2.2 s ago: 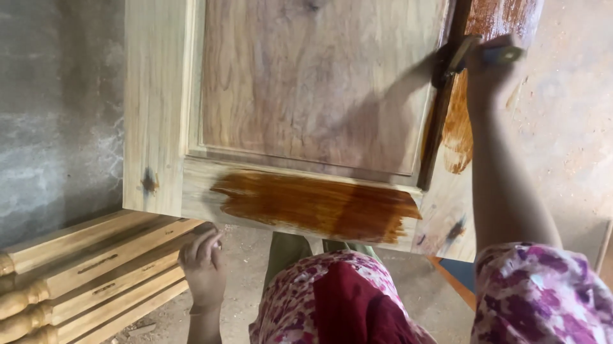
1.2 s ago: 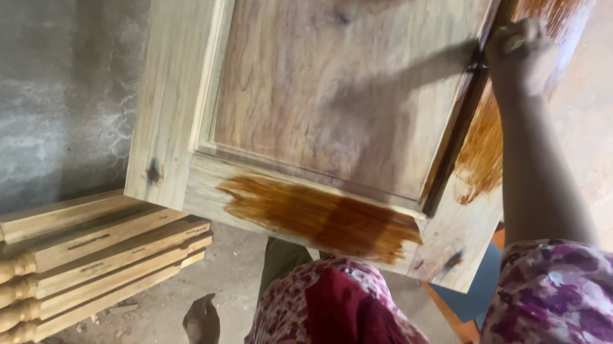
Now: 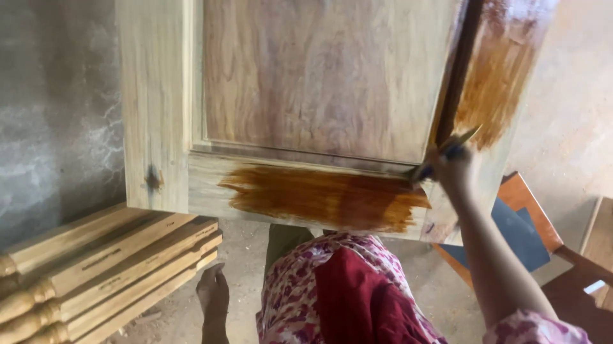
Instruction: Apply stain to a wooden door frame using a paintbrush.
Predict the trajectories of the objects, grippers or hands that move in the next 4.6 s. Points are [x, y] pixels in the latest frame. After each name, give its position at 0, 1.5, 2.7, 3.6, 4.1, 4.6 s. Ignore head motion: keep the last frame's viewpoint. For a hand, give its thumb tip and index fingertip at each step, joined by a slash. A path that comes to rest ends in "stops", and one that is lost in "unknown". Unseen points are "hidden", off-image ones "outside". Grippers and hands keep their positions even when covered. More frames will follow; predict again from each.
paintbrush with blue and yellow handle: [441, 161] [454, 147] [460, 33] outside [450, 36] outside
open green and yellow can of wood stain: hidden hidden outside outside [357, 20] [357, 20]
left hand: [219, 274]/[222, 266] [212, 119]/[208, 109] outside outside [326, 36]/outside [296, 34]/[280, 6]
right hand: [435, 148]/[441, 155] [439, 136]/[456, 150] [453, 31]/[462, 26] outside [436, 40]/[445, 41] outside

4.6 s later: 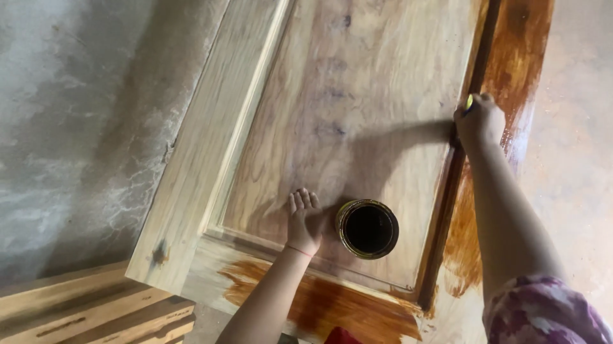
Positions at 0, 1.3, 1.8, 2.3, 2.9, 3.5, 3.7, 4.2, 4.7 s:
paintbrush with blue and yellow handle: [466, 115] [458, 339] [489, 271] outside outside [415, 267] [403, 250] [422, 277] [430, 277]
open green and yellow can of wood stain: [367, 228] [367, 228] [367, 228] [367, 228] [369, 227] [387, 235] stops
left hand: [318, 216]/[309, 193] [327, 228]/[318, 197] [325, 239]/[318, 199] [327, 223]/[322, 201] [358, 265]/[349, 217] [332, 255]/[325, 218] [332, 255]/[325, 218] [327, 251]/[321, 213] [326, 256]/[321, 215]
right hand: [462, 112]/[469, 110] [451, 334]/[463, 336] [480, 257]/[487, 266] outside outside [410, 272]/[417, 266] [397, 255]/[404, 247] [419, 277]/[433, 271] [445, 281]/[451, 280]

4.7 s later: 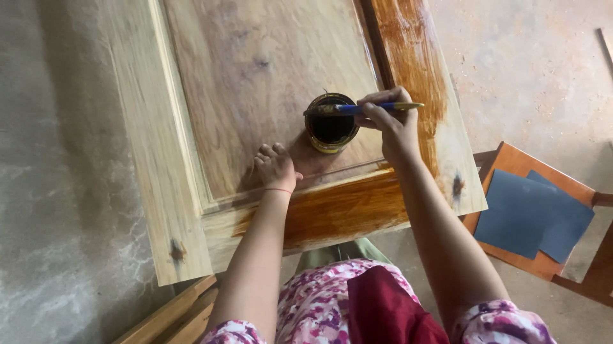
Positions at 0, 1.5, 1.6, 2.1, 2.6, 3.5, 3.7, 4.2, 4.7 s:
paintbrush with blue and yellow handle: [356, 110] [344, 117] [339, 120] [405, 115] [406, 130] [510, 206] [527, 198] [473, 69] [479, 44]
right hand: [367, 103]/[375, 101] [339, 118]/[347, 110] [332, 122]/[340, 112] [441, 108]/[428, 117] [424, 126]/[434, 128] [509, 206]/[520, 209] [520, 198]/[536, 196] [471, 60]/[481, 53] [482, 38]/[496, 32]

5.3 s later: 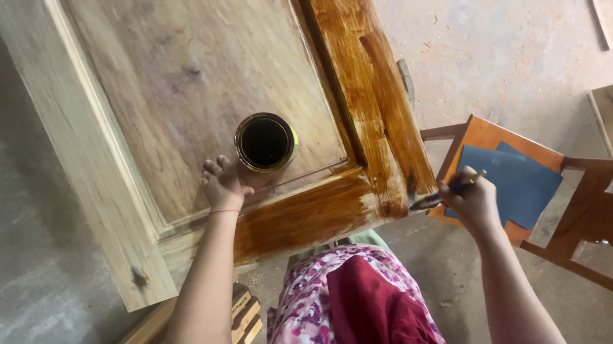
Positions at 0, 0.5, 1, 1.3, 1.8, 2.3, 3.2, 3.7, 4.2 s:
paintbrush with blue and yellow handle: [444, 194] [398, 3] [423, 151] [440, 196] [405, 163] [414, 167] [445, 268] [373, 285] [413, 269]
left hand: [250, 192]/[218, 156] [250, 196]/[217, 161] [249, 191]/[214, 155] [250, 190]/[218, 157] [186, 229]/[171, 215] [162, 301]/[150, 301] [213, 341]/[212, 341] [212, 322]/[212, 317] [210, 317]/[209, 314]
right hand: [437, 183]/[450, 185] outside [418, 149]/[428, 151] [436, 186]/[445, 192] [399, 157]/[408, 158] [416, 165]/[427, 170] [449, 266]/[454, 276] [374, 283]/[382, 284] [406, 267]/[409, 271]

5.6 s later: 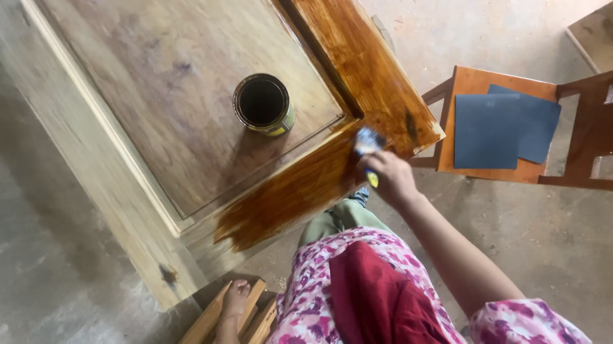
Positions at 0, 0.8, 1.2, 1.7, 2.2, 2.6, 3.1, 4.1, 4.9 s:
paintbrush with blue and yellow handle: [369, 158] [398, 121] [344, 201] [398, 178] [444, 136] [491, 132] [529, 132] outside [498, 91]
left hand: [250, 283]/[248, 279] [252, 288]/[252, 284] [255, 287]/[256, 282] [254, 285]/[254, 282] [256, 289]/[255, 286] [274, 290]/[273, 287] [287, 282]/[285, 278] [337, 294]/[334, 296] [327, 282]/[324, 281]
right hand: [369, 165]/[366, 161] [389, 137]/[390, 130] [346, 205]/[347, 200] [397, 178]/[396, 179] [443, 133]/[450, 131] [496, 125]/[505, 126] [533, 124]/[542, 126] outside [497, 87]/[498, 86]

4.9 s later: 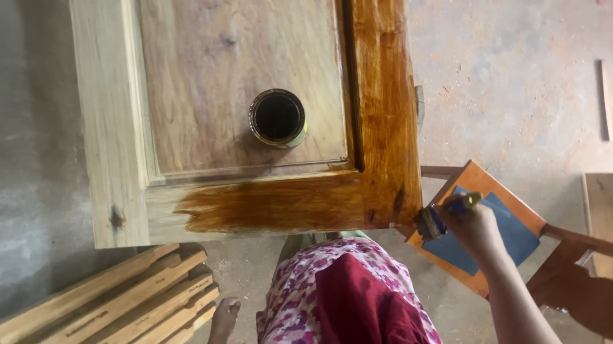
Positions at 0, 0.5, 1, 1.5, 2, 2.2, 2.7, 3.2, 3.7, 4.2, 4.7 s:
paintbrush with blue and yellow handle: [443, 212] [436, 39] [432, 11] [425, 182] [409, 242] [402, 277] [394, 273] [420, 268] [416, 237] [400, 137] [411, 195]
left hand: [239, 303]/[237, 300] [263, 321]/[259, 317] [271, 334]/[267, 330] [244, 318]/[243, 314] [210, 328]/[210, 321] [207, 338]/[208, 332] [206, 337]/[206, 330] [205, 329]/[206, 323] [212, 326]/[213, 319] [220, 333]/[220, 327] [227, 314]/[227, 307]
right hand: [443, 208]/[446, 207] [428, 38]/[434, 33] [428, 2]/outside [422, 179]/[428, 178] [408, 242]/[415, 252] [401, 272]/[406, 277] [392, 272]/[397, 275] [419, 268]/[423, 269] [407, 234]/[412, 227] [390, 138]/[393, 140] [408, 199]/[405, 192]

